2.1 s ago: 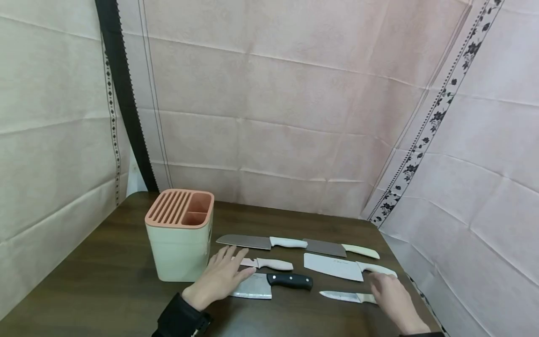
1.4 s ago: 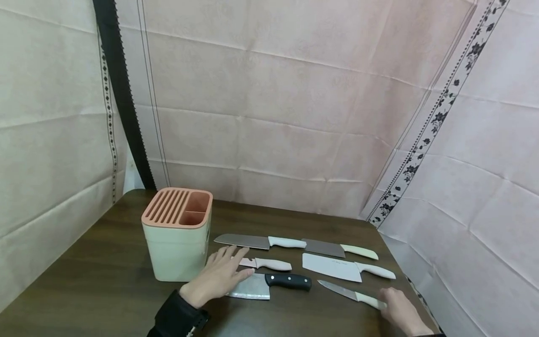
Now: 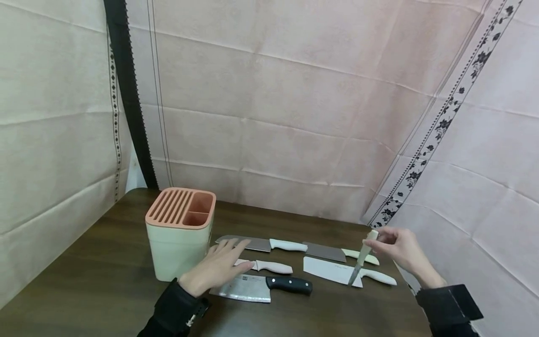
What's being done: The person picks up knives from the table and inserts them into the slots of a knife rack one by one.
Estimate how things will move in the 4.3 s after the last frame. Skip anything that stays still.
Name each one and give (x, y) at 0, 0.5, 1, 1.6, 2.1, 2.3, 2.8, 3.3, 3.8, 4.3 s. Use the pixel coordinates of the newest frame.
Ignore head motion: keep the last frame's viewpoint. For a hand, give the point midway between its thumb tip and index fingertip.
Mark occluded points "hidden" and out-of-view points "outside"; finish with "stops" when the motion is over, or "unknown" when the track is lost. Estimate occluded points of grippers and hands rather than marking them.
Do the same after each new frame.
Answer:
small paring knife with pale green handle: (360, 261) (333, 250) (315, 240) (298, 239) (290, 237) (287, 236) (281, 235) (270, 223) (250, 193) (223, 166)
left hand: (250, 250) (259, 242) (264, 239) (274, 235) (279, 228) (283, 226) (287, 225) (280, 207) (258, 174) (228, 148)
right hand: (366, 243) (344, 230) (323, 220) (304, 216) (293, 217) (288, 217) (281, 217) (291, 216) (299, 227) (302, 229)

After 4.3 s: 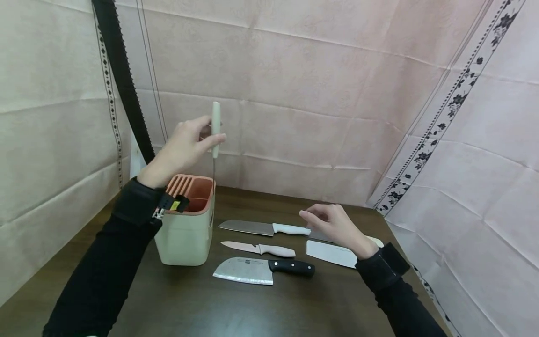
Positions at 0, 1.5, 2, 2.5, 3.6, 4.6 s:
small paring knife with pale green handle: (216, 154) (188, 168) (189, 182) stops
all-white cleaver knife: (348, 256) (348, 256) (348, 256) (348, 256) (355, 254) (360, 246)
left hand: (221, 134) (191, 151) (192, 168) (191, 168) (201, 168) (222, 174)
right hand: (300, 216) (304, 220) (307, 222) (334, 219) (380, 256) (393, 246)

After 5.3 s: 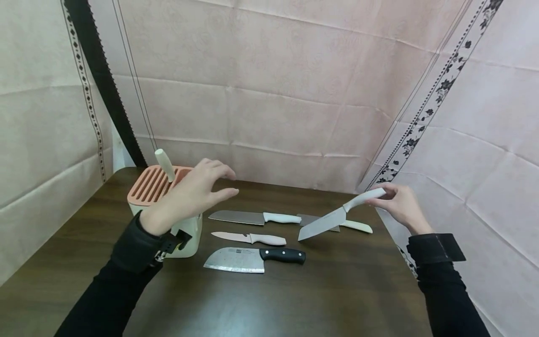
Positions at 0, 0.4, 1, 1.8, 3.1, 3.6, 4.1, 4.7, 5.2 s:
all-white cleaver knife: (337, 215) (332, 206) (331, 206) (318, 204) (294, 206) (289, 207) (286, 208) (279, 211) (271, 208)
left hand: (234, 186) (244, 193) (253, 198) (257, 202) (263, 202) (269, 202) (275, 198) (284, 194) (281, 192)
right hand: (367, 196) (350, 182) (345, 174) (327, 172) (303, 175) (298, 174) (294, 175) (286, 177) (282, 174)

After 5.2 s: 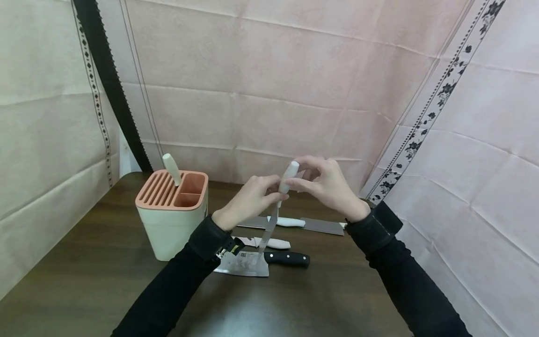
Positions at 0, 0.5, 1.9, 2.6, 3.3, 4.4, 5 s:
all-white cleaver knife: (276, 210) (259, 195) (169, 133) (153, 123) (167, 139) (175, 168) (175, 168)
left hand: (285, 194) (267, 174) (176, 97) (158, 89) (168, 113) (172, 149) (172, 161)
right hand: (287, 177) (303, 189) (300, 201) (297, 205) (299, 206) (303, 207) (303, 207)

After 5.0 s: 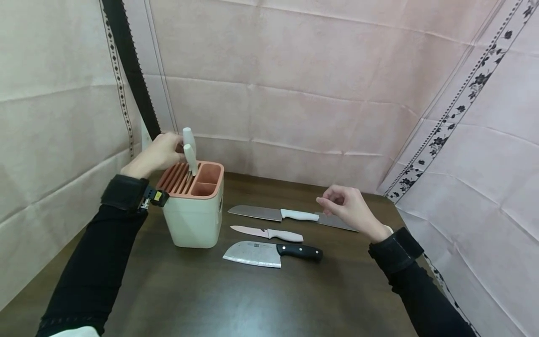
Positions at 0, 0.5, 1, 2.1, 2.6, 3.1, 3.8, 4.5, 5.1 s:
steel cleaver with pale green handle: (348, 225) (348, 225) (348, 225) (351, 226) (354, 226) (355, 212) (345, 196) (339, 197) (325, 197)
left hand: (187, 154) (186, 158) (183, 178) (257, 221) (259, 230) (257, 229) (257, 225) (262, 217) (265, 215)
right hand: (318, 203) (341, 201) (371, 202) (381, 238) (387, 235) (387, 212) (367, 172) (354, 162) (339, 161)

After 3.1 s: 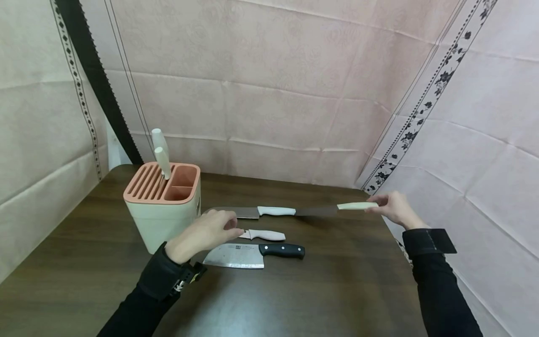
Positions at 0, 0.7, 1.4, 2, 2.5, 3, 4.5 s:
steel cleaver with pale green handle: (335, 209) (326, 193) (320, 194) (306, 196) (298, 196) (291, 199) (271, 205)
left hand: (238, 231) (237, 228) (243, 219) (246, 217) (246, 216) (247, 214) (274, 197)
right hand: (366, 207) (346, 169) (334, 159) (319, 158) (309, 158) (300, 160) (278, 169)

